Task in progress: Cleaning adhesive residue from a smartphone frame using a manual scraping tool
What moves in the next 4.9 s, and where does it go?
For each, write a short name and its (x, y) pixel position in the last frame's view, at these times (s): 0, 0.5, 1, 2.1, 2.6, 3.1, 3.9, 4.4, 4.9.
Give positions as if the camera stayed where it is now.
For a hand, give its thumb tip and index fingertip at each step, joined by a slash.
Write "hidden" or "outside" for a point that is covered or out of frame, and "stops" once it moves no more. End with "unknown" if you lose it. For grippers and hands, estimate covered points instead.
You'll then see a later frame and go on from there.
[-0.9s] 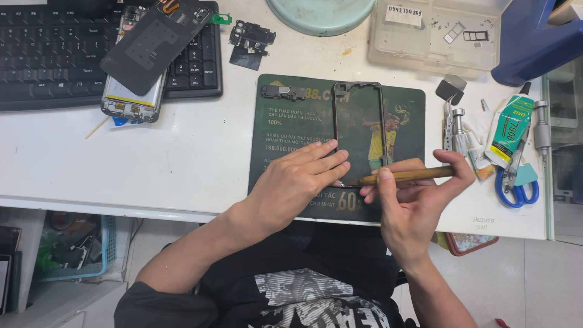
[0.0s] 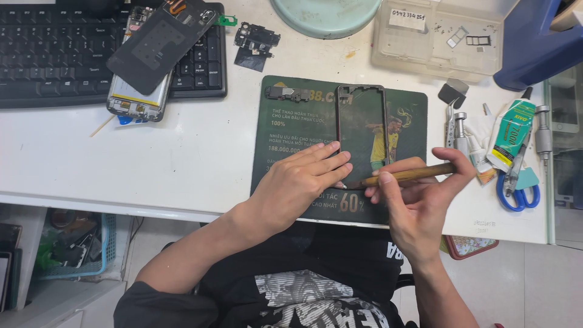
wooden-handled scraping tool: (406, 175) (411, 176) (408, 178) (406, 179) (403, 175) (402, 174) (407, 171) (417, 201) (410, 169)
left hand: (327, 179)/(350, 165) (326, 177)/(350, 165) (327, 178)/(349, 165) (329, 178)/(350, 165) (328, 178)/(350, 165) (328, 178)/(351, 164) (351, 185)/(347, 183) (354, 189)/(349, 188) (357, 181)/(346, 188)
right hand: (384, 172)/(428, 161) (392, 173)/(435, 161) (387, 172)/(434, 159) (383, 174)/(428, 168) (379, 173)/(424, 164) (380, 172)/(422, 166) (389, 168)/(430, 153) (392, 197)/(447, 202) (395, 170)/(434, 141)

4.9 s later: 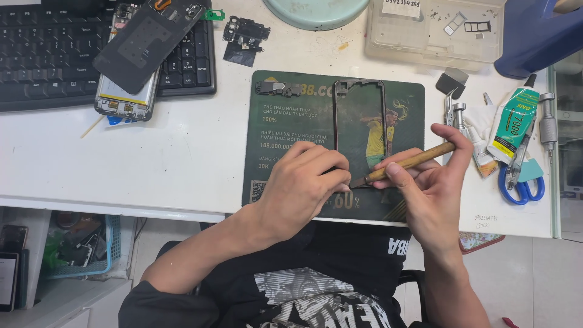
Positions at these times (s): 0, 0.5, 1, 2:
left hand: (351, 177)/(340, 184) (346, 168)/(338, 179) (341, 170)/(335, 181) (316, 157)/(317, 164)
right hand: (390, 164)/(430, 134) (389, 163)/(428, 133) (389, 164)/(431, 133) (401, 159)/(439, 131)

